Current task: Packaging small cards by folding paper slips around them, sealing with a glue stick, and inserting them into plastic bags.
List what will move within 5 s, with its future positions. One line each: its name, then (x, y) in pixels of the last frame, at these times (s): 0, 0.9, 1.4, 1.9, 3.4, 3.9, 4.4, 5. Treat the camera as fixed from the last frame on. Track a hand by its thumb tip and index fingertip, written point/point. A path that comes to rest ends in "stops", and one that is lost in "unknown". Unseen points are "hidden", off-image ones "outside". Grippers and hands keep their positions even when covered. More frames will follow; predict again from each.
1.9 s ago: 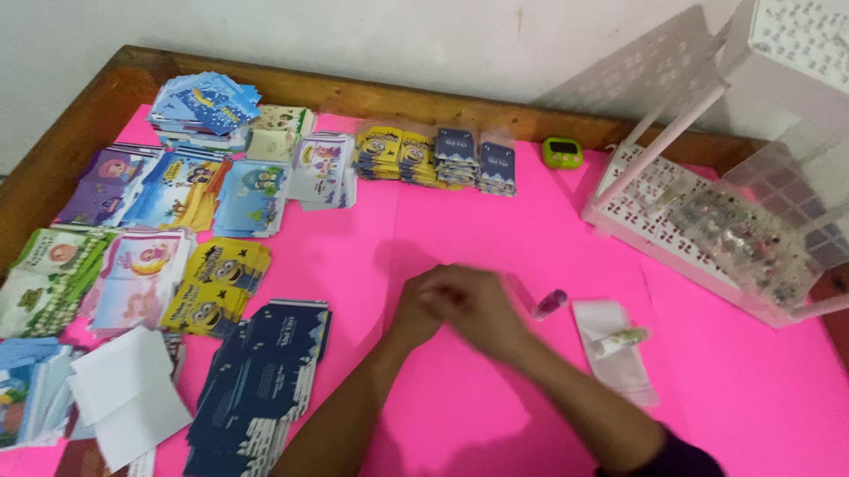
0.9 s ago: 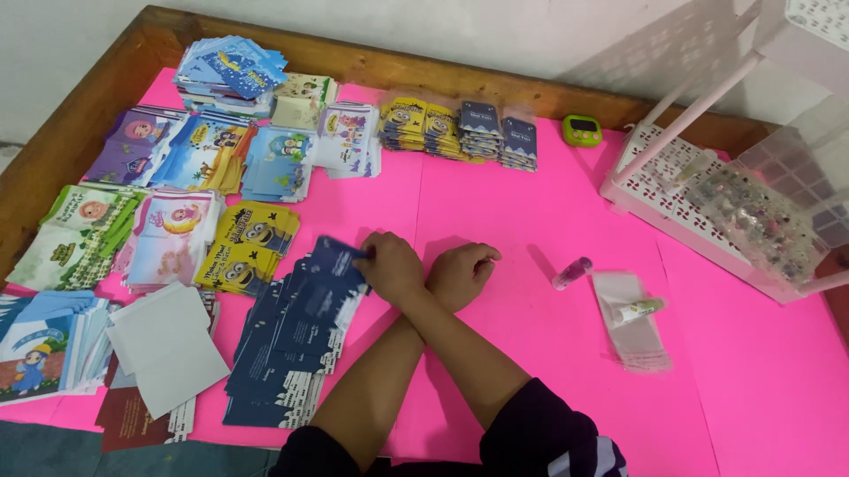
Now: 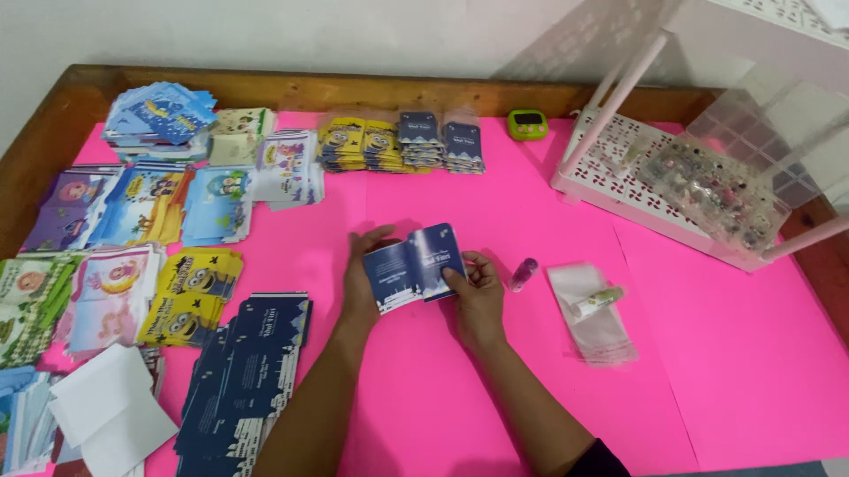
purple and white glue stick: (523, 274) (523, 274) (523, 274) (523, 274) (476, 258) (464, 256) (458, 250) (455, 259)
left hand: (355, 233)/(390, 226) (384, 253)/(392, 256) (402, 257)/(400, 248) (412, 283)/(419, 266) (428, 298)/(427, 241) stops
right hand: (441, 269)/(461, 253) (446, 290)/(437, 291) (450, 299)/(430, 278) (505, 268)/(555, 234) (470, 267)/(500, 248) (460, 266)/(474, 238) (454, 263)/(466, 234) (451, 271)/(456, 243)

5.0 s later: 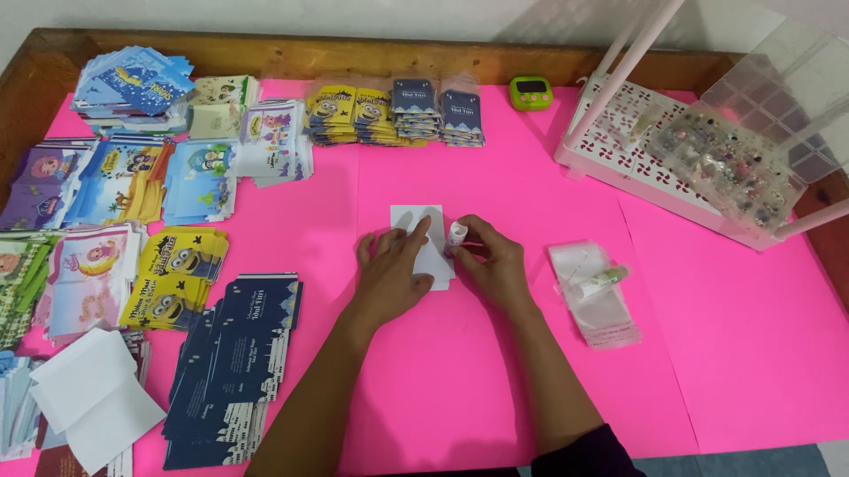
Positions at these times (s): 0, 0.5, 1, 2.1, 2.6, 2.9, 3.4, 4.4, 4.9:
purple and white glue stick: (455, 238) (456, 250) (455, 254) (407, 272) (424, 270) (433, 269) (447, 268) (517, 215) (498, 228)
left hand: (428, 279)/(426, 220) (428, 278)/(426, 221) (397, 261)/(407, 209) (384, 258)/(386, 194) (384, 259)/(387, 196) (390, 261)/(391, 196) (393, 262)/(392, 195) (427, 285)/(428, 254) (423, 283)/(422, 281)
right hand: (450, 251)/(456, 222) (451, 265)/(456, 235) (450, 270)/(457, 240) (412, 284)/(407, 256) (425, 285)/(420, 254) (436, 285)/(432, 254) (450, 285)/(445, 252) (528, 219)/(509, 216) (485, 243)/(506, 209)

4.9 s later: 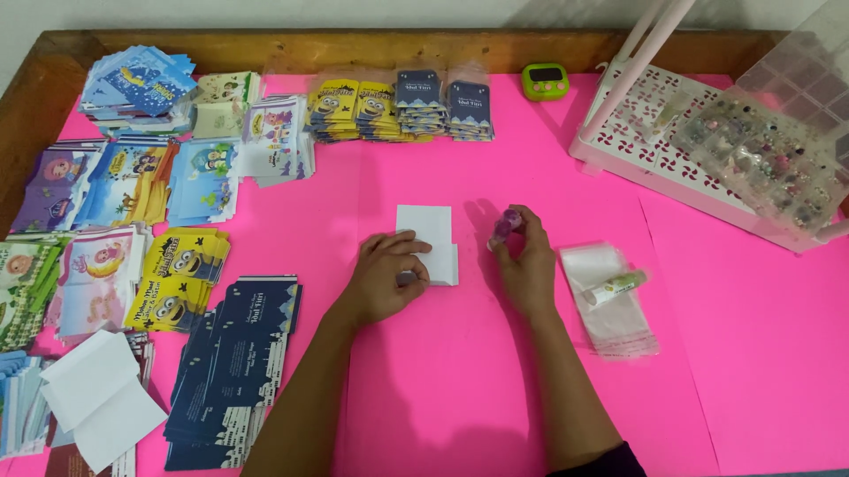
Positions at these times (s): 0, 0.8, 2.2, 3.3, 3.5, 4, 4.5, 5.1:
left hand: (425, 285)/(424, 284) (423, 285)/(422, 283) (424, 285)/(423, 285) (424, 282)/(424, 281) (422, 279)/(424, 277) (429, 274)/(432, 246) (419, 280)/(408, 217) (392, 261)/(385, 217)
right hand: (490, 243)/(513, 208) (475, 289)/(463, 278) (452, 267)/(450, 256) (449, 275)/(446, 248) (452, 277)/(451, 250) (448, 279)/(451, 254) stops

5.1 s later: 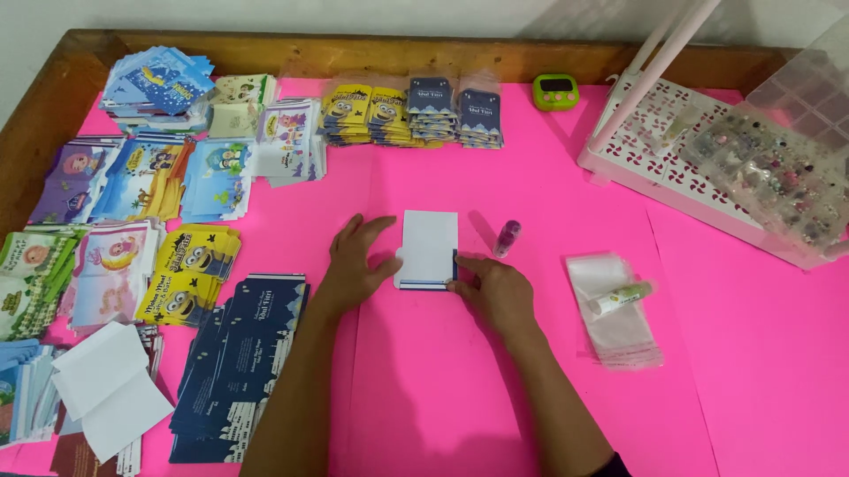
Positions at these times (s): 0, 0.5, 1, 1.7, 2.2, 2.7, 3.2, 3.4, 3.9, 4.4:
navy Idul Fitri paper envelope: (428, 249) (424, 258) (425, 274) (430, 278) (430, 278) (429, 282) (443, 251) (432, 252) (425, 274) (435, 260)
left hand: (400, 263)/(394, 220) (401, 241)/(393, 215) (403, 248)/(388, 205) (417, 279)/(429, 244) (418, 270)/(426, 242) (412, 265)/(410, 224) (399, 244)/(393, 230) (408, 254)/(389, 210) (414, 266)/(399, 208) (418, 269)/(406, 215)
right hand: (448, 284)/(454, 259) (453, 288)/(451, 265) (451, 288)/(450, 265) (463, 290)/(453, 270) (456, 289)/(462, 275) (449, 286)/(459, 261) (475, 265)/(467, 264) (462, 269)/(454, 268) (442, 272)/(443, 266) (446, 273)/(447, 270)

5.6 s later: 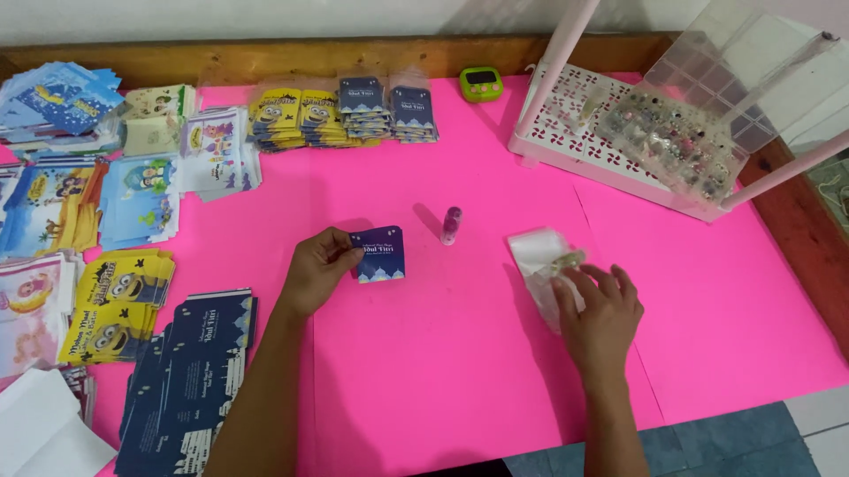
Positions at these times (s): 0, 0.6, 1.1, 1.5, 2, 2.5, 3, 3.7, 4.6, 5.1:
navy Idul Fitri paper envelope: (378, 254) (376, 255) (376, 256) (378, 250) (378, 274) (373, 291) (370, 285) (384, 280) (389, 236) (391, 241)
clear plastic bag: (550, 278) (549, 278) (556, 287) (584, 297) (407, 314) (394, 301) (393, 286) (395, 313) (403, 317) (408, 313)
left hand: (363, 252)/(359, 249) (361, 254)/(359, 252) (359, 253)/(357, 251) (361, 252)/(357, 229) (366, 262)/(375, 253) (385, 278)/(381, 276) (376, 269)/(373, 271) (381, 266)/(383, 264) (363, 245)/(363, 228) (369, 252)/(367, 237)
right hand: (557, 283)/(567, 274) (558, 303)/(560, 300) (587, 308)/(582, 311) (612, 299)/(606, 299) (444, 281)/(425, 287) (425, 249)/(405, 271) (429, 270)/(424, 266) (410, 285)/(408, 287) (400, 288)/(404, 284) (411, 280)/(418, 272)

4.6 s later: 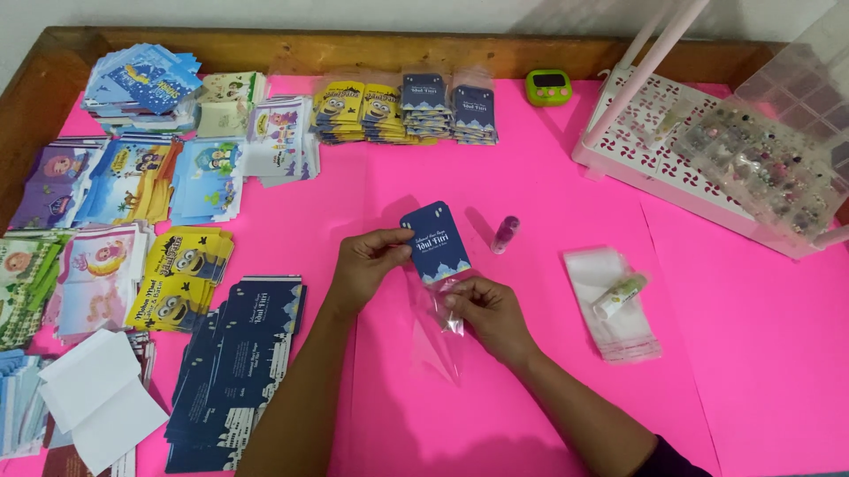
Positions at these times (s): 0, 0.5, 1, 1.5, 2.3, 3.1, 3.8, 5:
navy Idul Fitri paper envelope: (435, 244) (436, 249) (440, 233) (430, 239) (431, 255) (432, 276) (424, 277) (421, 277)
clear plastic bag: (440, 329) (446, 324) (450, 324) (450, 335) (453, 334) (450, 332) (453, 325) (456, 340)
left hand: (408, 250)/(410, 232) (413, 258)/(412, 242) (417, 271)/(421, 232) (415, 254)/(398, 212) (419, 267)/(419, 237) (428, 271)/(421, 259) (420, 260)/(420, 229) (422, 260)/(420, 222)
right hand: (441, 299)/(446, 295) (453, 291)/(461, 283) (450, 292)/(452, 285) (444, 308)/(446, 295) (446, 296)/(453, 269) (444, 297)/(447, 273) (447, 302)/(458, 264) (446, 308)/(455, 279)

